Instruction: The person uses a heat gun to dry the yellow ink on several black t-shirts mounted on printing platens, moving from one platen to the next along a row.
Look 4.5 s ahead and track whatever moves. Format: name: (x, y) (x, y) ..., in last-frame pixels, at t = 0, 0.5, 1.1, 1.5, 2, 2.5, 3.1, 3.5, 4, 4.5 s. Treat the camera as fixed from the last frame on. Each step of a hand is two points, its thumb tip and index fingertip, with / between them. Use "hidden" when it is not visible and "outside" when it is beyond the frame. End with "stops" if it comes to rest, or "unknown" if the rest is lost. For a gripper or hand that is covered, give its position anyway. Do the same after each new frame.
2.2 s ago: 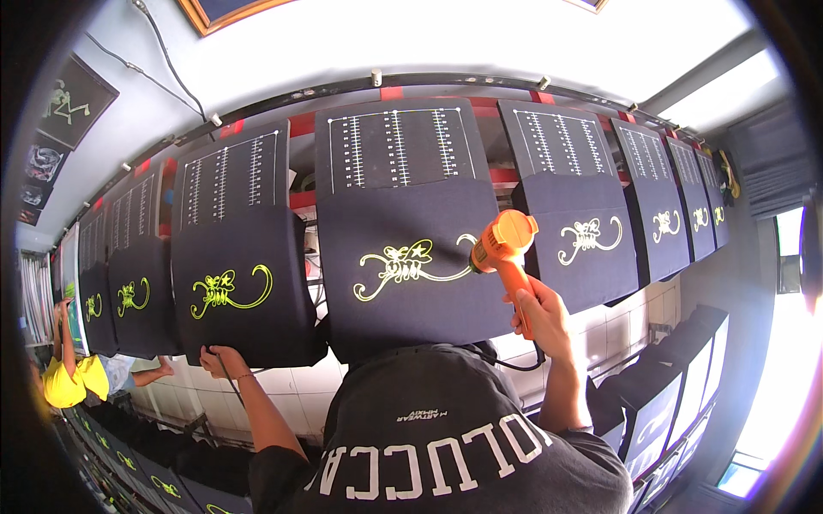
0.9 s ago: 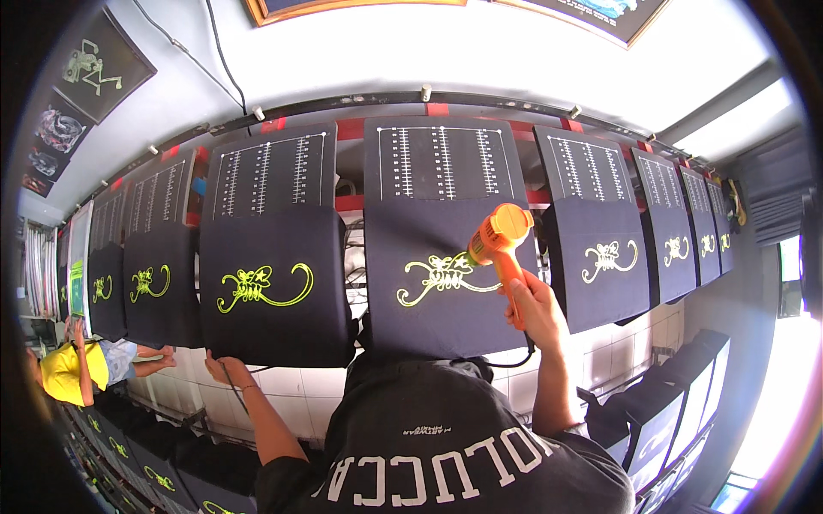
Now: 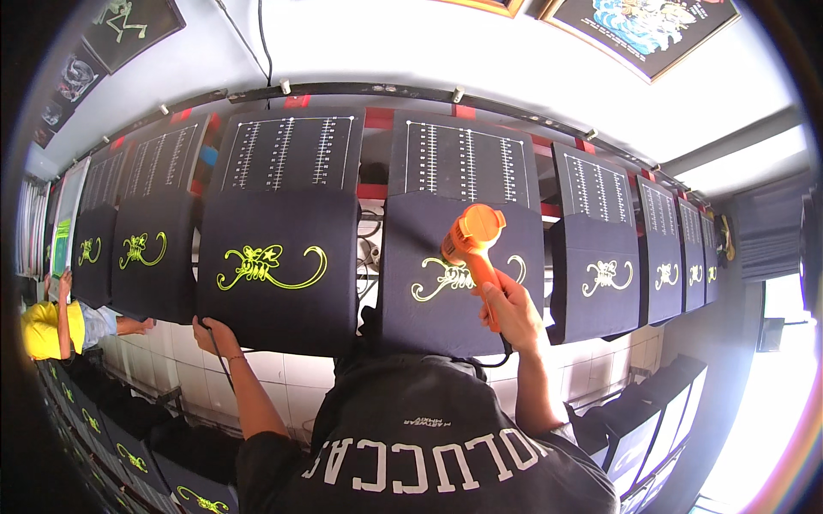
orange heat gun: (473, 245) (484, 245) (506, 270) (502, 269) (478, 265) (469, 276) (448, 282) (435, 274) (310, 230) (291, 231)
left hand: (203, 319)/(194, 317) (203, 319)/(195, 317) (202, 319)/(194, 317) (202, 318)/(193, 316) (202, 319)/(194, 318) (202, 319)/(194, 317) (200, 321)/(193, 316) (183, 338)/(178, 328) (134, 314)/(129, 311) (133, 305)/(129, 306)
right hand: (488, 282)/(478, 278) (493, 287)/(485, 276) (520, 306)/(510, 298) (511, 311)/(502, 301) (497, 303)/(484, 296) (490, 317)/(479, 304) (473, 323)/(460, 313) (455, 317)/(448, 301) (306, 286)/(317, 293) (286, 286)/(297, 299)

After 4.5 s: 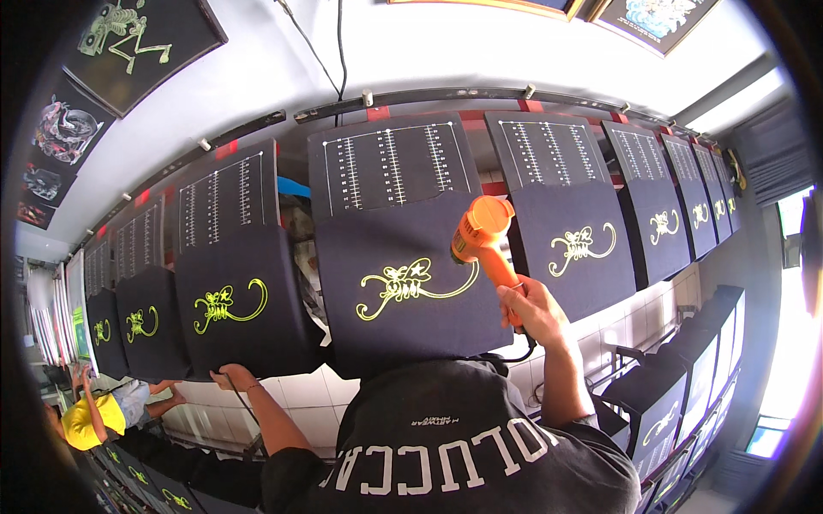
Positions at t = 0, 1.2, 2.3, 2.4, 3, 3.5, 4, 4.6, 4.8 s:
orange heat gun: (484, 238) (506, 262) (435, 264) (446, 256) (437, 250) (389, 255) (417, 271) (442, 283) (415, 289)
left hand: (218, 370)/(211, 372) (219, 371)/(210, 372) (219, 377)/(207, 375) (219, 377)/(211, 375) (180, 365)/(185, 362) (188, 355)/(189, 356) stops
right hand: (501, 289)/(501, 299) (520, 311)/(519, 317) (458, 314)/(459, 320) (458, 309)/(461, 313) (446, 300)/(451, 308) (408, 308)/(415, 315) (433, 322)/(437, 328) (451, 337)/(454, 344) (434, 340)/(436, 345)

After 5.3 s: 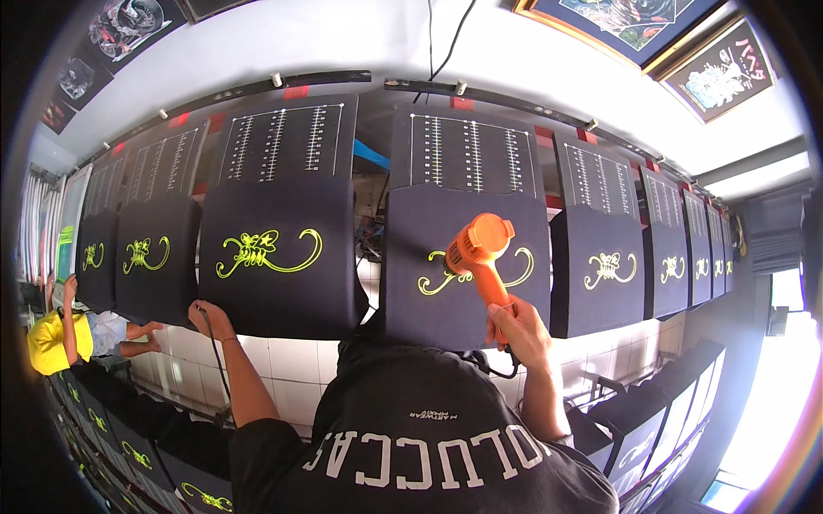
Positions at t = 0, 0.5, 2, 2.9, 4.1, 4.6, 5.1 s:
orange heat gun: (480, 254) (457, 243) (449, 276) (295, 215) (306, 229) (289, 253) (256, 253)
left hand: (197, 301)/(194, 302) (198, 300)/(196, 301) (220, 303)/(208, 303) (143, 315)/(154, 320) stops
right hand: (492, 307)/(489, 314) (476, 295)/(474, 301) (474, 330)/(474, 333) (300, 265)/(310, 277) (301, 281)/(310, 292) (287, 309)/(296, 318) (255, 305)/(266, 313)

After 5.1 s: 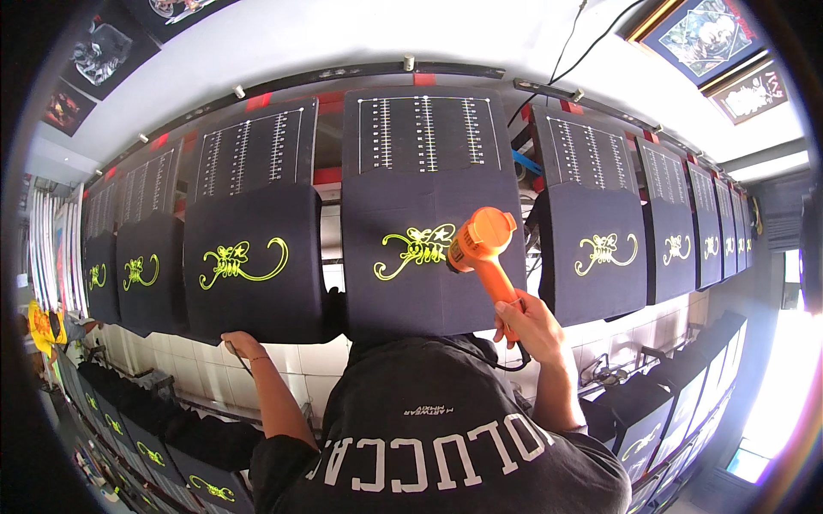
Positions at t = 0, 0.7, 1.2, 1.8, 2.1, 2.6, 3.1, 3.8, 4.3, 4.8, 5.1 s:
orange heat gun: (482, 249) (479, 219) (454, 213) (421, 213) (413, 221) (416, 217) (459, 230) (440, 245) (413, 241) (401, 265) (383, 260)
left hand: (222, 333)/(233, 334) (184, 330)/(191, 334) (183, 317)/(191, 323) (183, 335)/(185, 327) (189, 362)/(187, 349) (192, 371)/(194, 362) (181, 367)/(180, 363) (223, 335)/(217, 337) stops
right hand: (498, 302)/(497, 309) (488, 269)/(487, 280) (467, 267)/(468, 277) (438, 267)/(441, 276) (432, 277)/(435, 283) (434, 271)/(440, 277) (471, 285)/(471, 290) (465, 298)/(465, 302) (446, 292)/(447, 295) (434, 318)/(437, 319) (417, 313)/(421, 315)

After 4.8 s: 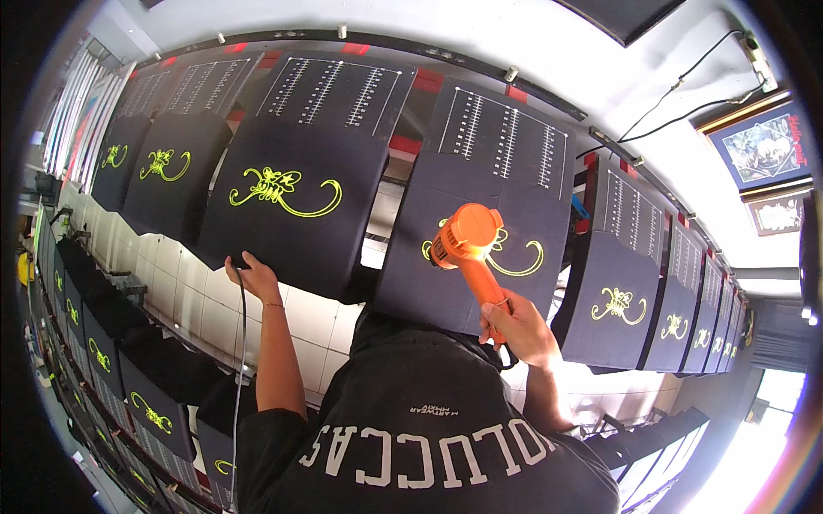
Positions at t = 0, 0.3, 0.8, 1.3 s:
orange heat gun: (468, 247) (454, 236) (409, 209) (314, 154)
left hand: (244, 252)/(228, 258) (240, 254)/(228, 257) (175, 254)/(182, 251) (143, 223)/(152, 230)
right hand: (484, 305)/(481, 309) (471, 296)/(468, 300) (414, 268)/(415, 275) (304, 201)/(309, 217)

